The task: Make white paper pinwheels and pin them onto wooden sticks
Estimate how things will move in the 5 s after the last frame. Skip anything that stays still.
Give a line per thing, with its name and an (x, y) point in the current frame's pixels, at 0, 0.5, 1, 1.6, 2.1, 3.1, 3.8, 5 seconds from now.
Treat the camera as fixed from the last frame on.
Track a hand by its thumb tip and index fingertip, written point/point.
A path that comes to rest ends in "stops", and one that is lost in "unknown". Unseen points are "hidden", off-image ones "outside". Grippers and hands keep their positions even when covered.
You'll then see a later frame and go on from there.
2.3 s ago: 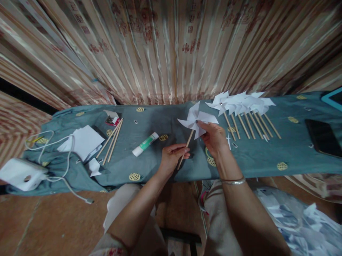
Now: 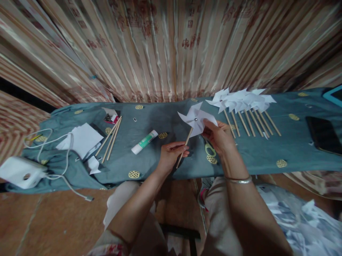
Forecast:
white paper pinwheel on wooden stick: (194, 124) (197, 125) (199, 128) (201, 129) (202, 129) (197, 126) (196, 125) (194, 124)
left hand: (191, 145)/(186, 144) (192, 148)/(188, 145) (194, 150)/(189, 147) (194, 153)/(191, 150) (193, 152)/(190, 149) (191, 147)/(188, 145) stops
right hand: (202, 119)/(203, 121) (214, 115)/(208, 121) (203, 124)/(205, 121) (202, 128)/(204, 126) (202, 128)/(205, 123) (209, 121)/(209, 121) (196, 129)/(199, 127) (203, 124)/(203, 129)

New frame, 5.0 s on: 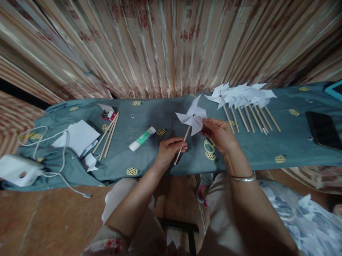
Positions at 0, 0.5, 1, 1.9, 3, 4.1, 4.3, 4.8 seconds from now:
right hand: (202, 120)/(202, 124) (216, 112)/(216, 116) (208, 114)/(208, 120) (201, 117)/(203, 124) (196, 123)/(197, 126) (194, 122)/(198, 123) (192, 123)/(196, 125) (208, 111)/(205, 115)

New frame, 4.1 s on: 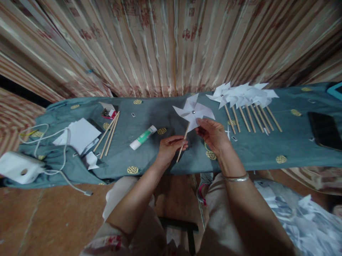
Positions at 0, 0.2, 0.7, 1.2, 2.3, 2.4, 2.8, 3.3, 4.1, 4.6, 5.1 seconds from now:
right hand: (196, 121)/(199, 122) (194, 122)/(197, 124) (209, 110)/(207, 114) (206, 114)/(207, 117) (198, 119)/(200, 123) (197, 119)/(199, 124) (214, 110)/(212, 116) (206, 116)/(208, 116) (200, 119)/(203, 122) (194, 123)/(199, 127) (190, 124)/(195, 130)

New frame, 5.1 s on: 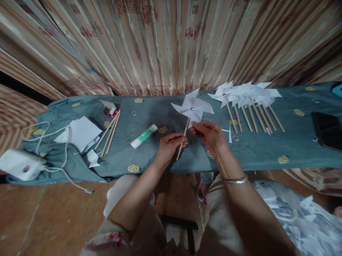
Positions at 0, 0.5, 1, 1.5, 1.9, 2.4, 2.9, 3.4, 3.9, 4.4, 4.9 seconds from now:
right hand: (192, 123)/(196, 129) (197, 119)/(196, 128) (216, 112)/(215, 115) (210, 115)/(210, 119) (203, 118)/(204, 124) (197, 121)/(199, 127) (191, 124)/(195, 130) (194, 121)/(195, 129) (211, 114)/(211, 115) (208, 116)/(209, 119) (202, 119)/(205, 124)

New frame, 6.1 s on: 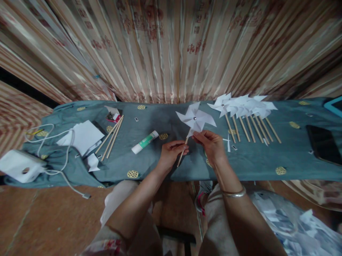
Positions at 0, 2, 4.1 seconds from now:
white paper pinwheel on wooden stick: (193, 122) (210, 101) (215, 111)
right hand: (193, 133)/(198, 139) (206, 115)/(207, 121) (177, 144)/(177, 147)

